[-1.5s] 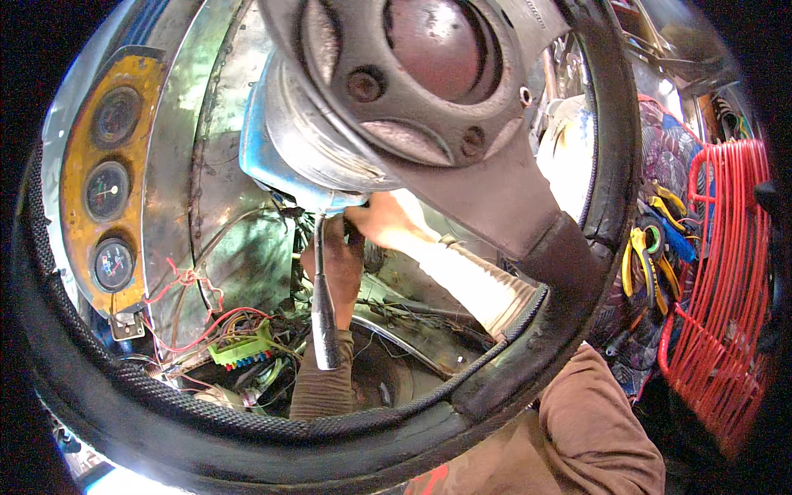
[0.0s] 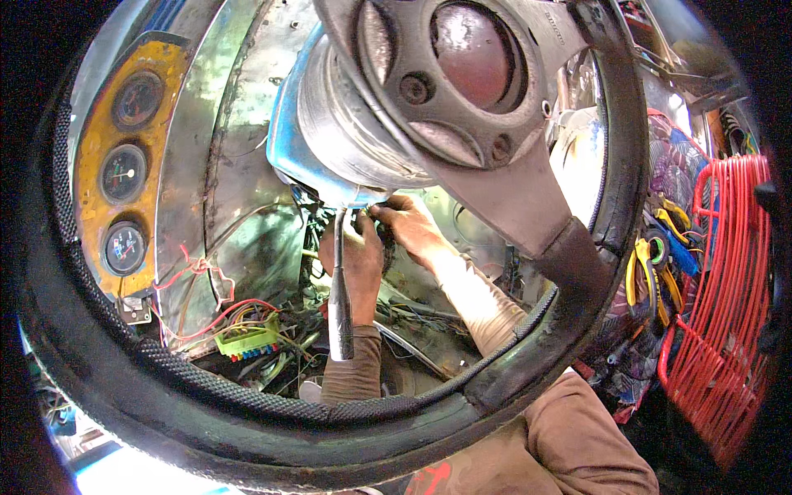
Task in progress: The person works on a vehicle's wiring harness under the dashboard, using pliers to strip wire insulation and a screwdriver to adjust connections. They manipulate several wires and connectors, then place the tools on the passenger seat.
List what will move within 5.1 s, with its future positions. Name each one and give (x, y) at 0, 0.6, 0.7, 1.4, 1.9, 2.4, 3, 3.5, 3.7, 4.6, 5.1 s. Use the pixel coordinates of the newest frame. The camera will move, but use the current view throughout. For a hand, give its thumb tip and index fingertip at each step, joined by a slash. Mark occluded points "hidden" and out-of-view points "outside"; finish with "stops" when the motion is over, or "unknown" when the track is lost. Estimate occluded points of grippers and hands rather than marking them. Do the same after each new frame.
bundle of thin wires: (346, 213) (328, 213) (331, 214) (337, 217) (343, 214) (374, 196) (364, 191) (361, 196) (361, 194) hidden hidden
left hand: (362, 213)/(352, 212) (364, 220)/(355, 215) (371, 222)/(361, 213) (367, 213)/(357, 218) (376, 224)/(367, 223) (398, 230)/(392, 218) (387, 222)/(383, 218) (371, 224)/(370, 216) (379, 229)/(371, 213) (364, 206)/(362, 203) (372, 182)/(377, 177)
right hand: (372, 209)/(371, 210) (361, 205)/(370, 192) (362, 203)/(369, 194) (378, 212)/(382, 216) (379, 208)/(388, 208) (396, 197)/(399, 179) (383, 191)/(383, 194) (395, 193)/(381, 196) (395, 193)/(382, 195) (528, 261)/(527, 245) (665, 253)/(657, 233)

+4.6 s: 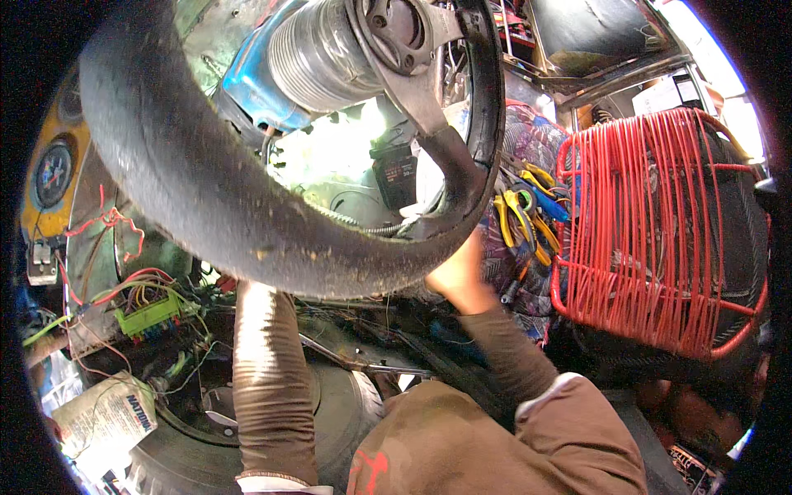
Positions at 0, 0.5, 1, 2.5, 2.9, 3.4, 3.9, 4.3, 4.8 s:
black tape roll with green core: (525, 200) (528, 202) (501, 228) (542, 220) (576, 203) (557, 206) (407, 188) (284, 189) (285, 189)
small yellow-handled pliers: (536, 177) (536, 177) (536, 177) (536, 177) (555, 190) hidden hidden hidden hidden
left hand: (256, 196)/(253, 195) (263, 175)/(267, 171) (255, 177)/(259, 169) (274, 194)/(277, 196) (246, 202)/(250, 199) (250, 201)/(255, 193) (271, 202)/(275, 195) stops
right hand: (415, 228)/(413, 214) (540, 214)/(530, 198) (494, 255)/(500, 237) (528, 227)/(540, 207) (546, 215)/(564, 194) (539, 216)/(543, 198) (360, 227)/(353, 208) (307, 192)/(298, 179) (299, 194)/(288, 175)

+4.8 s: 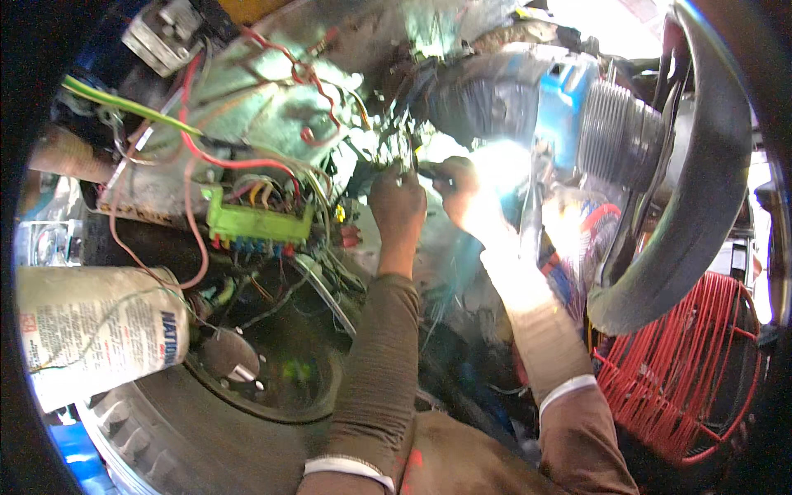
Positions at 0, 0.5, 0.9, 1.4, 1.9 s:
black tape roll with green core: (434, 172) (429, 168) (424, 164) (406, 161) (411, 156)
bundle of thin wires: (403, 155) (393, 150) (387, 155) (391, 142) (400, 138)
left hand: (406, 170)/(402, 169) (403, 165)/(391, 163) (404, 169)/(397, 159) (426, 174)/(409, 157) (429, 162)/(398, 152)
right hand: (435, 183)/(434, 160) (432, 178)/(425, 162) (403, 176)/(415, 161) (410, 167)/(415, 160) (425, 148)/(419, 144)

